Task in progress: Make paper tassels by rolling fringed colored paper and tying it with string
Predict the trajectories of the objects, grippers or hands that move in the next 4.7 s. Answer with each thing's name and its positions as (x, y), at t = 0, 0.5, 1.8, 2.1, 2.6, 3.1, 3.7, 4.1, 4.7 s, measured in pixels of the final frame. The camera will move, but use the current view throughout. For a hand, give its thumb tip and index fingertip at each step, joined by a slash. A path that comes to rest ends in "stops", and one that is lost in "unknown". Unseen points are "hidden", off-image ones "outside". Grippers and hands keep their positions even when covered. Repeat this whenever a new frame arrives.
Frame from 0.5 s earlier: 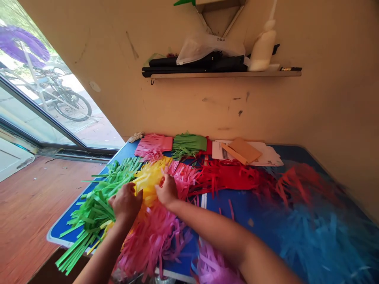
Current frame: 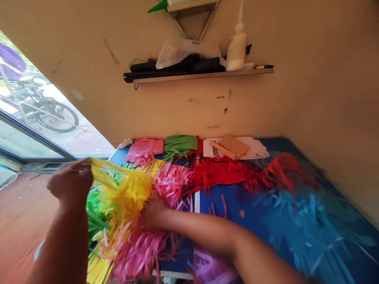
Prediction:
yellow fringed paper sheet: (123, 188) (153, 155) (220, 203) (219, 202) (220, 202) (222, 202) (223, 199) stops
left hand: (98, 165)/(95, 164) (176, 171)/(182, 162) (216, 208)/(216, 209) (213, 201)/(210, 205) (212, 197)/(207, 205) (213, 197)/(213, 192) (214, 202)/(216, 203) (216, 195)/(212, 200) (214, 195)/(218, 195)
right hand: (137, 233)/(143, 218) (172, 217)/(170, 187) (232, 213)/(230, 207) (230, 200)/(235, 206) (229, 196)/(234, 201) (233, 193)/(238, 189) (240, 204)/(233, 200) (232, 195)/(235, 199) (232, 194)/(234, 193)

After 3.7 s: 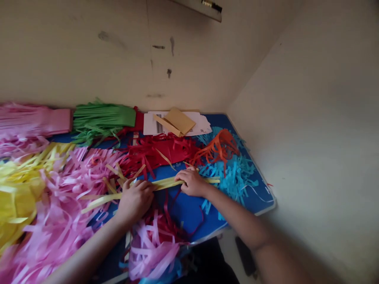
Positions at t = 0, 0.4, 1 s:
left hand: (152, 191)/(157, 191) (155, 183)/(151, 189) (153, 183)/(158, 182)
right hand: (181, 184)/(175, 182) (174, 177)/(178, 180) (174, 177)/(177, 175)

